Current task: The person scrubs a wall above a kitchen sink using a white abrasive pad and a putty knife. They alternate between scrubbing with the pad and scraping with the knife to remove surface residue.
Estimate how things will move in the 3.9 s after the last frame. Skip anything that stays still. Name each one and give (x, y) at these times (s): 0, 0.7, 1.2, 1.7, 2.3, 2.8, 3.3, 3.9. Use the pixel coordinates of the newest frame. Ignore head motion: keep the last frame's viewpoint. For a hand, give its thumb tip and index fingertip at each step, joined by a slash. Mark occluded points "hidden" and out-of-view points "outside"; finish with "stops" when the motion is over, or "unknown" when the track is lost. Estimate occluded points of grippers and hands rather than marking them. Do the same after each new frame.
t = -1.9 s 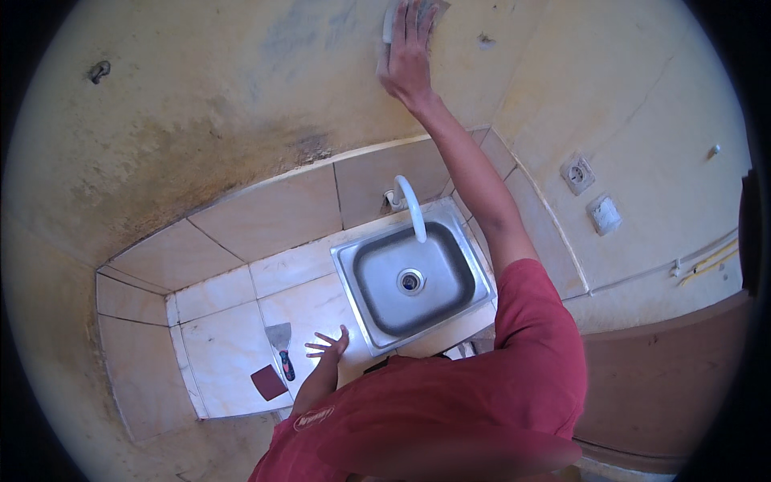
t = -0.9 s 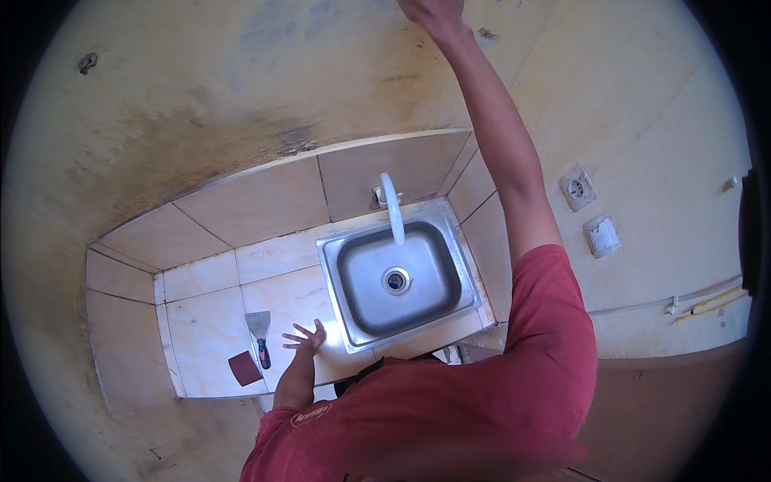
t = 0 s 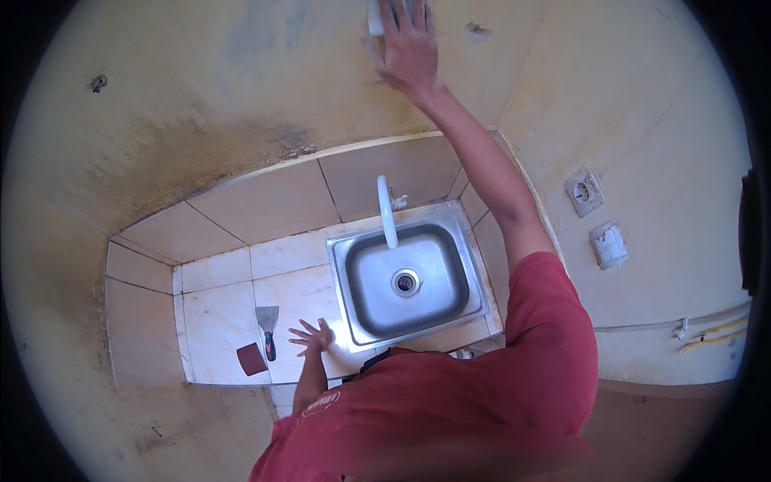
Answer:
white abrasive pad: (396, 14) (435, 2) hidden hidden hidden hidden hidden hidden
left hand: (316, 318)/(303, 323) (430, 5)/outside outside outside outside outside outside (393, 2)/outside
right hand: (375, 25)/outside outside (435, 245)/(446, 226) (448, 298)/(450, 285) (440, 322)/(441, 314) (437, 316)/(441, 305) stops

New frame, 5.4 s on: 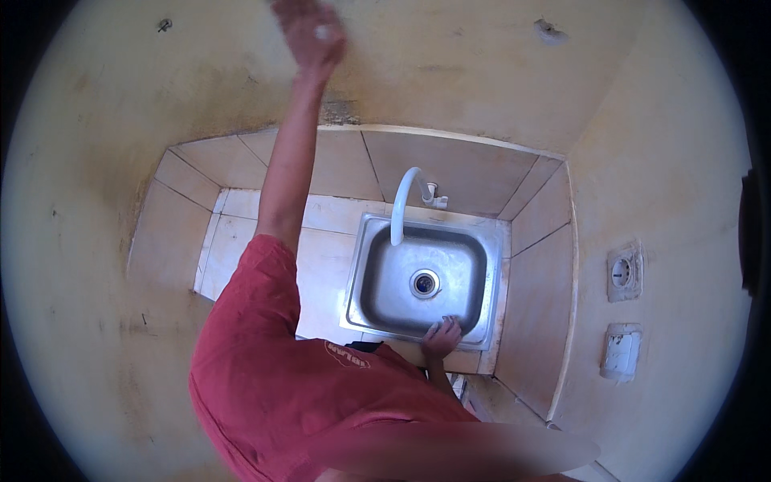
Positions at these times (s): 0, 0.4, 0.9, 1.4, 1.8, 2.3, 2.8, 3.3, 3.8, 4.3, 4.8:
white abrasive pad: hidden (379, 15) (427, 24) (433, 22) (426, 8) (456, 20) (459, 40) (464, 9) (463, 14) (463, 19) (462, 24)
left hand: (328, 7)/outside (403, 36)/outside (432, 54)/(458, 21) (447, 56)/(472, 9) outside (438, 9)/outside (450, 55)/(471, 18) (461, 1)/outside outside (490, 11)/outside (483, 42)/outside

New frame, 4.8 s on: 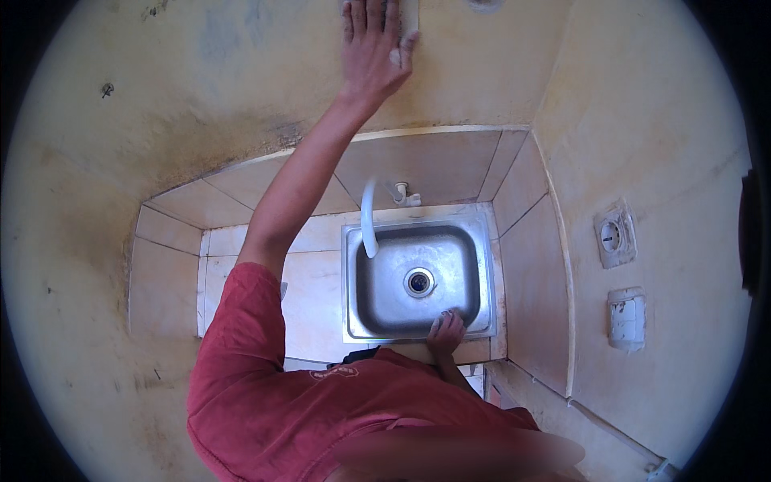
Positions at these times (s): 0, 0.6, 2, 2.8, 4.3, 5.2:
white abrasive pad: (388, 16) hidden outside outside outside outside
left hand: (415, 28)/outside outside (324, 280)/(304, 283) (338, 301)/(314, 303) (332, 300)/(312, 303) (332, 299)/(311, 301)
right hand: (438, 319)/(446, 312) (438, 319)/(446, 311) (423, 11)/outside (430, 8)/outside outside outside

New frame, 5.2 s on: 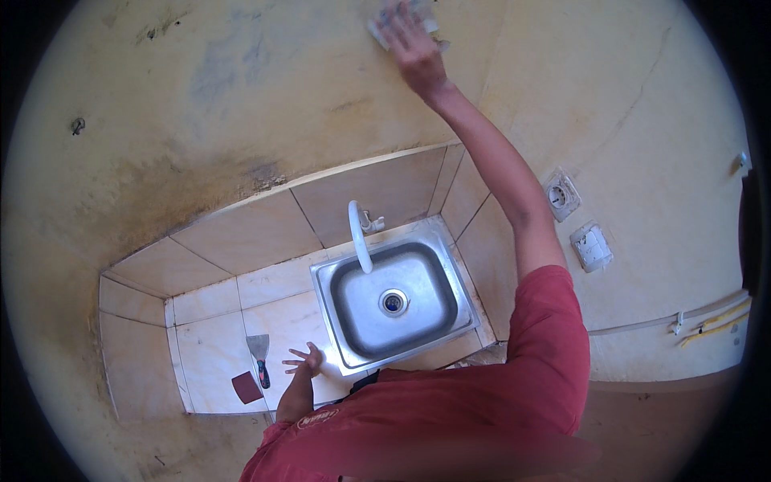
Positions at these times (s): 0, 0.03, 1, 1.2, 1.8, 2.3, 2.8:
white abrasive pad: (401, 24) (400, 25) (389, 15) outside (409, 1) (408, 8) (407, 15)
left hand: (313, 343)/(293, 351) (314, 343)/(293, 351) (286, 364)/(288, 362) (290, 371)/(290, 364) (290, 348)/(289, 356) (317, 343)/(295, 350) (314, 344)/(298, 349)
right hand: (407, 34)/(391, 9) (407, 35)/(390, 11) (390, 26)/(379, 3) (413, 5)/outside (406, 11)/outside outside (395, 14)/outside

